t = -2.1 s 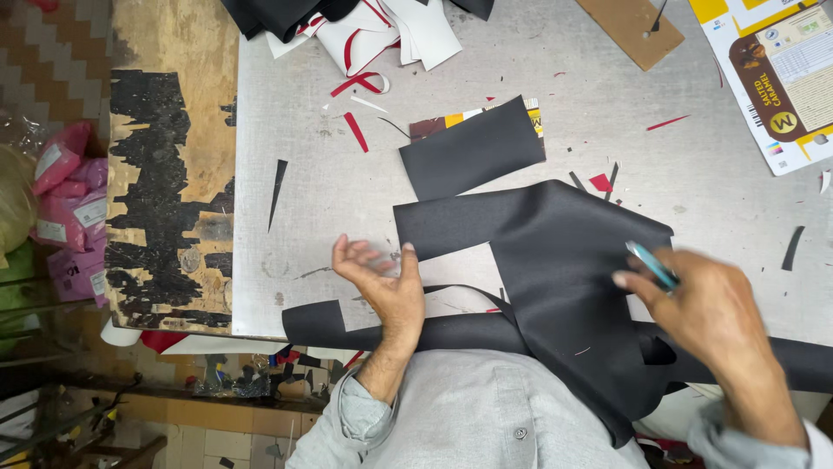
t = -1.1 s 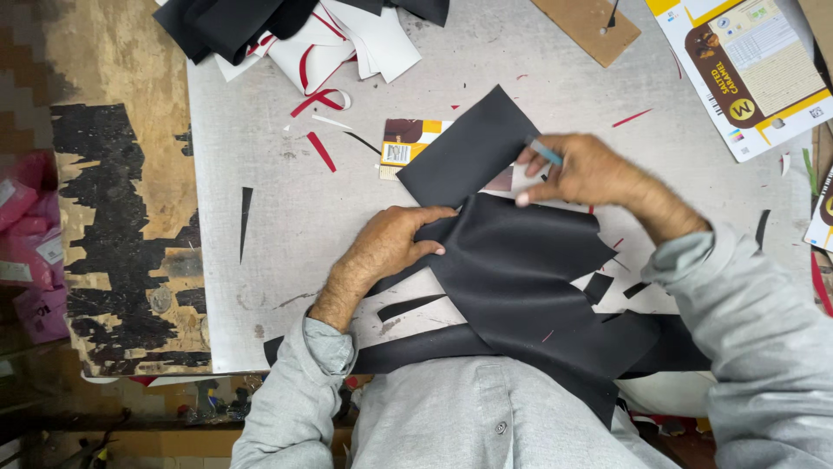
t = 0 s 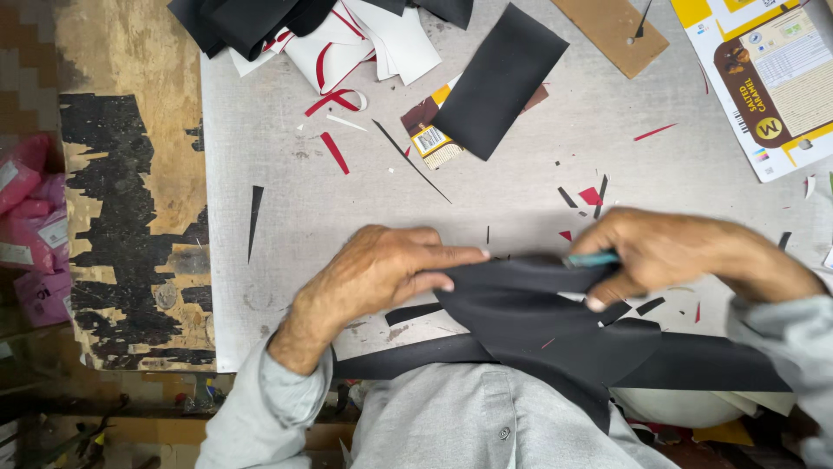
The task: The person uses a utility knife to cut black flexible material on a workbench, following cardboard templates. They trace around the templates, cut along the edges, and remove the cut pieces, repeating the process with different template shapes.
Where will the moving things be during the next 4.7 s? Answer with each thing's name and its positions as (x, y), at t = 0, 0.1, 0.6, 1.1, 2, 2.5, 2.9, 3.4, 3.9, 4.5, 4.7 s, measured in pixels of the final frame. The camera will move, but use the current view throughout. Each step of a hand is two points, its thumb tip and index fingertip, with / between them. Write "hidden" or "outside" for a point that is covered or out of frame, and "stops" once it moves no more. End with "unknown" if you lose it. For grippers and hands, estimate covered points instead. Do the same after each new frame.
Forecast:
teal utility knife: (592, 259) (658, 298) (640, 167) (563, 249) (563, 249) (585, 217) (586, 217) (588, 215) (651, 213) (595, 156) (601, 200)
large irregular black sheet: (534, 306) (547, 334) (532, 241) (545, 264) stops
small rectangular cardboard template: (436, 130) (436, 130) (436, 130) (443, 123) (455, 86) (534, 189) (532, 183) (550, 181) (540, 178) (544, 168) (544, 173)
left hand: (448, 299)/(475, 260) (454, 326)/(482, 281) (431, 187)/(421, 146) (452, 164)/(424, 104) (393, 146)/(385, 106) (473, 231)/(461, 173) (464, 240)/(455, 187) (490, 218)/(500, 180) (507, 213)/(529, 183) (517, 213)/(558, 198) (516, 215)/(558, 196)
right hand: (591, 310)/(586, 292) (641, 346)/(645, 326) (605, 170)/(613, 160) (550, 235)/(563, 214) (547, 234)/(572, 203) (587, 211)/(584, 190) (591, 209)/(589, 195) (591, 211)/(588, 197) (647, 202)/(649, 178) (589, 168)/(593, 140) (593, 205)/(595, 178)

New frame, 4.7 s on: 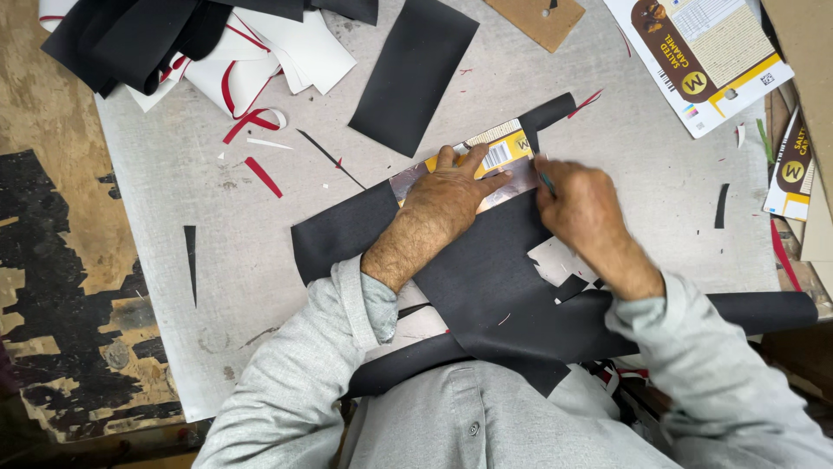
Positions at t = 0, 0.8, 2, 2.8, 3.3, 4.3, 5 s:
teal utility knife: (545, 180) (413, 214) hidden hidden (489, 270) (600, 343) (453, 121)
large irregular black sheet: (488, 271) (488, 271) (488, 271) (488, 271) (463, 281) (509, 300) (366, 190)
small rectangular cardboard template: (479, 165) (467, 175) (462, 183) (469, 178) (476, 177) (377, 95) (377, 95)
left hand: (467, 207)/(505, 181) (451, 183)/(509, 154) (453, 179)/(502, 162) (459, 171)/(505, 169) (467, 196)/(458, 154) (467, 237)/(456, 225) (364, 260)/(318, 194)
right hand: (538, 185)/(537, 158) (409, 220)/(404, 188) (461, 233)/(433, 231) (630, 170)/(597, 163) (484, 261)/(478, 241) (568, 356)/(582, 339) (429, 151)/(453, 119)

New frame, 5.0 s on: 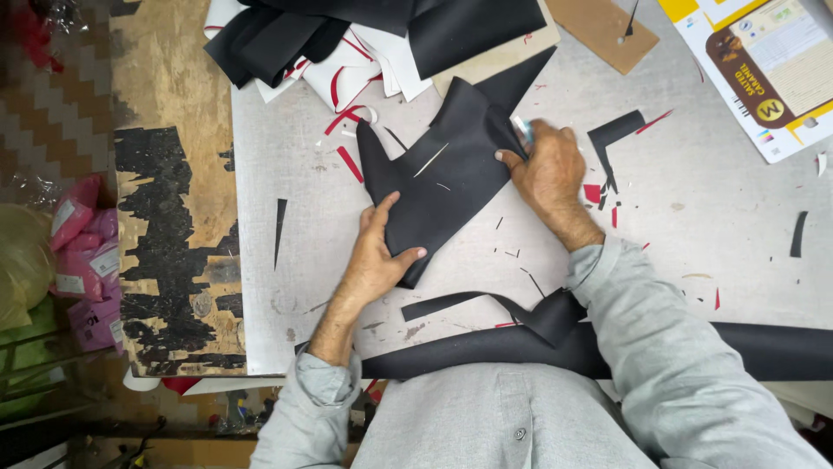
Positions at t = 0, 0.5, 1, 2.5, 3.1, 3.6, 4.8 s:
teal utility knife: (523, 132) (614, 222) hidden (681, 229) (626, 286) (584, 268) (456, 174)
large irregular black sheet: (440, 180) (497, 225) (486, 238) (464, 207) stops
small rectangular cardboard template: (497, 60) (497, 60) (462, 61) (571, 171) (521, 248) (492, 231) (479, 240)
left hand: (425, 249)/(394, 184) (423, 290)/(408, 211) (379, 291)/(364, 222) (461, 223)/(415, 164) (382, 141)/(296, 124) (458, 287)/(446, 250) (459, 283)/(451, 252)
right hand: (497, 157)/(523, 130) (576, 235)/(599, 209) (487, 42)/(533, 11) (675, 196)/(674, 164) (598, 262)/(597, 238) (542, 287)/(569, 259) (470, 172)/(469, 164)

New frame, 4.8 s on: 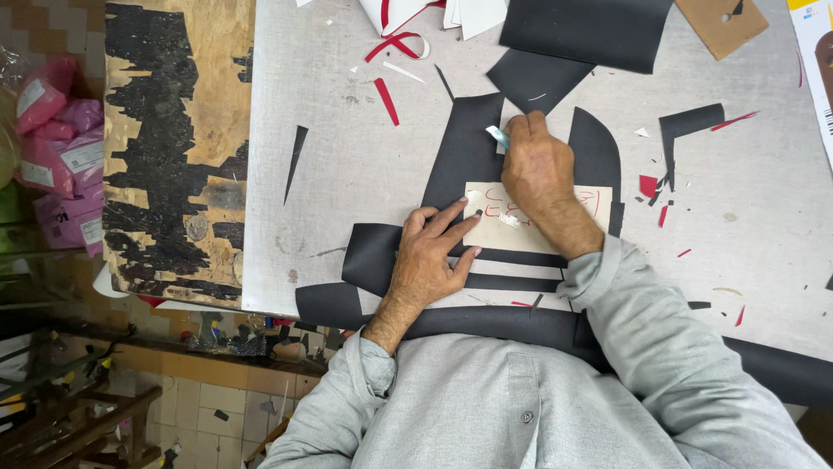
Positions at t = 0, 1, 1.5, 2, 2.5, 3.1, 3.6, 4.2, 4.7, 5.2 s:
teal utility knife: (498, 135) (598, 286) (610, 284) (550, 174) (501, 170) (586, 193) (600, 203) (615, 213) (596, 315) (694, 184)
small rectangular cardboard template: (534, 219) (530, 226) (540, 230) (544, 239) (572, 249) (535, 234) (528, 235) (527, 226) (527, 227) (538, 265)
left hand: (477, 253)/(475, 220) (476, 264)/(473, 250) (540, 319)/(532, 258) (562, 334)/(555, 264) (565, 333)/(556, 266) (561, 332)/(552, 266) (552, 334)/(544, 269) (561, 250)/(590, 219) (546, 259)/(570, 198) (559, 266)/(587, 259)
right hand: (514, 137)/(515, 128) (587, 272)/(595, 262) (600, 275)/(606, 264) (534, 231)/(492, 236) (494, 248)/(477, 241) (502, 187)/(499, 186) (558, 208)/(540, 196) (613, 227)/(625, 211) (596, 311)/(601, 288) (683, 180)/(705, 172)

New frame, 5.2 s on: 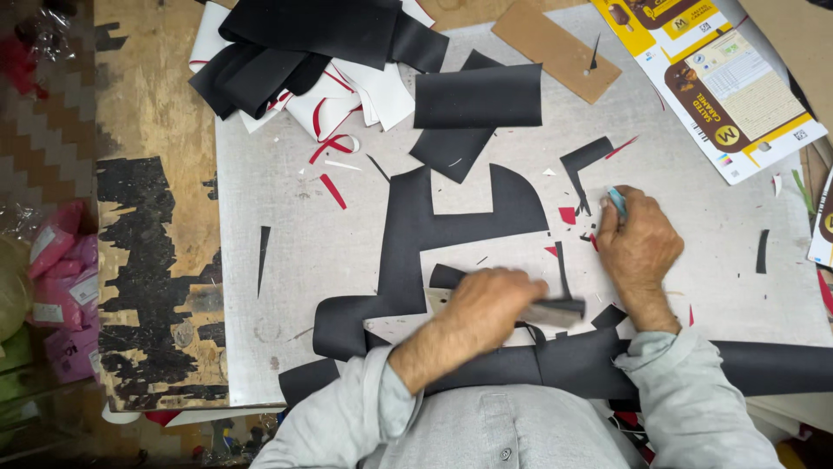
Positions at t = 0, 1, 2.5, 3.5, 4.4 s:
teal utility knife: (617, 203) (499, 224) (766, 293) (758, 292) (786, 223)
small rectangular cardboard template: (501, 305) (461, 91) stops
black rectangular piece: (501, 292) (505, 99) stops
long black strip: (534, 366) (534, 366) (560, 365) (536, 315) (480, 260)
left hand: (517, 302)/(540, 290) (360, 311)/(355, 302) (351, 409)/(333, 379) (292, 327)/(289, 321) (257, 279)/(214, 269)
right hand: (607, 202)/(622, 192) (484, 248)/(484, 232) (783, 336)/(757, 298) (736, 288)/(767, 281) (642, 219)/(706, 176)

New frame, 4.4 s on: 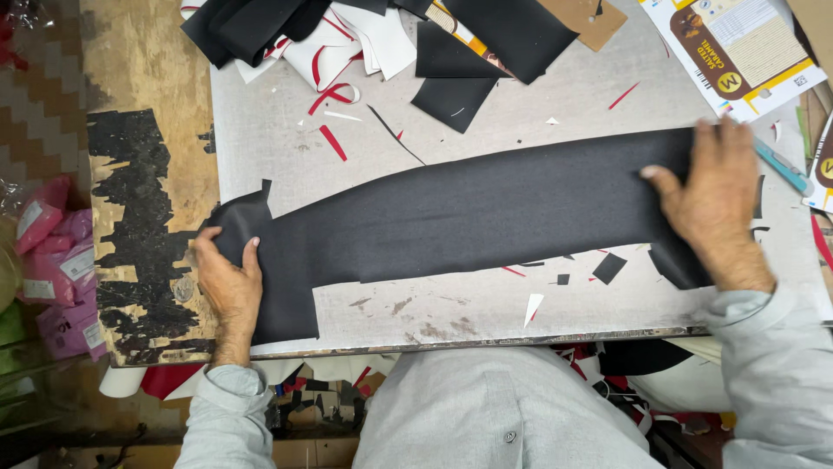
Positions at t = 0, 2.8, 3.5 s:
long black strip: (482, 211) (489, 258) (489, 258)
long Magnum cardboard template: hidden (639, 178) (489, 207)
left hand: (256, 235)/(213, 223) (379, 275)/(335, 245) (335, 286)/(306, 256)
right hand: (642, 171)/(706, 125) (662, 163)/(682, 119) (691, 168)/(725, 140)

